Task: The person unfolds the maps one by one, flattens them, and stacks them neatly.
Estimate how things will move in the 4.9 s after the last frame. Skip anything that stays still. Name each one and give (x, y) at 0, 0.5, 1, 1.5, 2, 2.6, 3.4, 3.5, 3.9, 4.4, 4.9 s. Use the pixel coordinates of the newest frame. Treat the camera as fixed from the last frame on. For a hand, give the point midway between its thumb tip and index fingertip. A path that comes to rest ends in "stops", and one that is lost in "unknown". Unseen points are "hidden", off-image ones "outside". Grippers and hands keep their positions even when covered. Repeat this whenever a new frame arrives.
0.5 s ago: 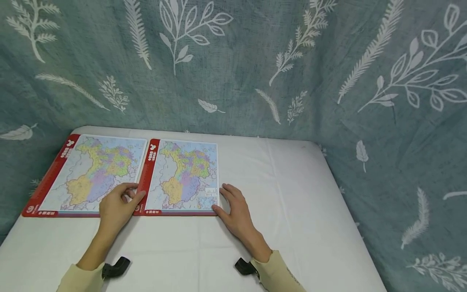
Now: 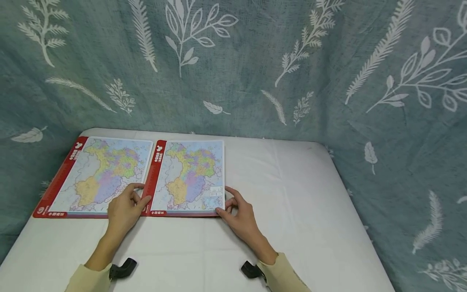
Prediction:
red-edged folding China map: (186, 178) (186, 178) (187, 177) (187, 176) (189, 175) (191, 174) (199, 174) (199, 174) (202, 174) (206, 173) (210, 174)
right hand: (227, 196) (227, 196) (229, 194) (231, 194) (234, 194) (238, 194) (250, 194) (251, 194) (256, 194) (265, 195) (273, 195)

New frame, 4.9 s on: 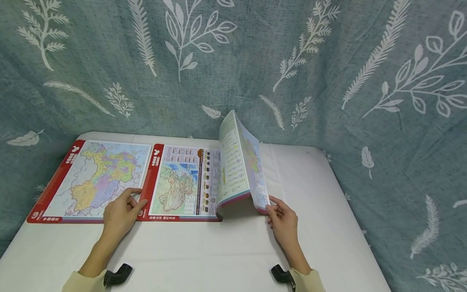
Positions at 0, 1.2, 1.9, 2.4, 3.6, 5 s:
red-edged folding China map: (209, 178) (213, 178) (217, 178) (221, 178) (226, 179) (229, 179)
right hand: (271, 199) (283, 200) (294, 202) (302, 202) (316, 203) (323, 204)

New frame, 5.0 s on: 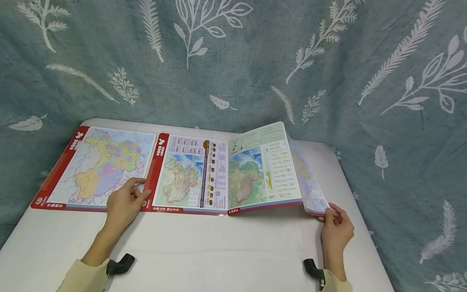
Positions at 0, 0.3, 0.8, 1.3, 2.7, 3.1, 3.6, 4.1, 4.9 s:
red-edged folding China map: (235, 174) (236, 174) (237, 175) (239, 175) (245, 175) stops
right hand: (331, 204) (333, 205) (337, 206) (337, 207) (351, 210) stops

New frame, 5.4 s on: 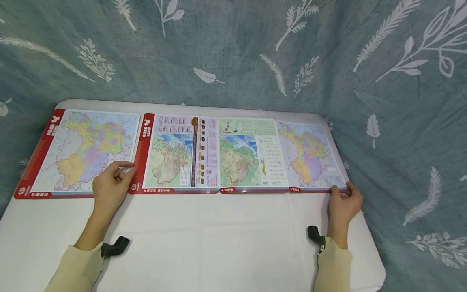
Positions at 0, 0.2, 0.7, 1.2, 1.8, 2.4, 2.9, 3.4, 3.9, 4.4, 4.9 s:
left hand: (144, 166) (142, 166) (128, 163) (75, 162) (60, 165) (50, 166) (47, 168) (49, 169) (49, 169) (48, 170) (45, 174)
right hand: (345, 183) (343, 183) (347, 182) (331, 174) (273, 167) (213, 169) (176, 174) (141, 182) (133, 183) (134, 183) (137, 180)

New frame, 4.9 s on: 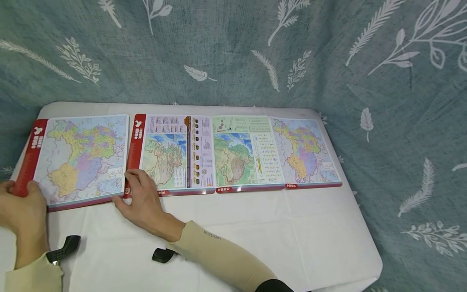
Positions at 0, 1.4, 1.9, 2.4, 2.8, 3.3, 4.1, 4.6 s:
red-edged folding China map: (71, 161) (90, 162) (95, 162) (106, 161) (113, 160) (124, 159) (139, 156) (145, 154)
left hand: (32, 182) (44, 178) (51, 177) (65, 174) (74, 173) (86, 172) (103, 172) (111, 171)
right hand: (130, 183) (146, 187) (148, 188) (158, 187) (165, 186) (174, 184) (187, 180) (194, 178)

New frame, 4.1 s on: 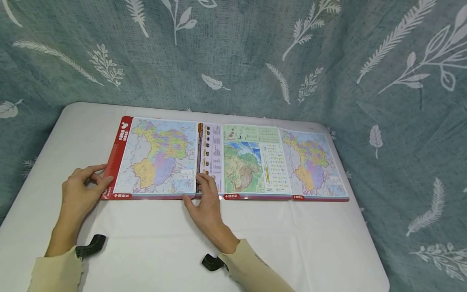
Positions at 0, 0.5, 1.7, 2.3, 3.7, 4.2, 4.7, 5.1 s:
red-edged folding China map: (153, 157) (159, 156) (174, 156) (180, 155) (182, 156) (183, 154) (187, 153) (192, 150)
left hand: (118, 170) (126, 170) (142, 172) (148, 172) stops
right hand: (197, 184) (203, 182) (217, 181) (221, 181) (224, 179) (225, 177) (230, 179) (239, 180)

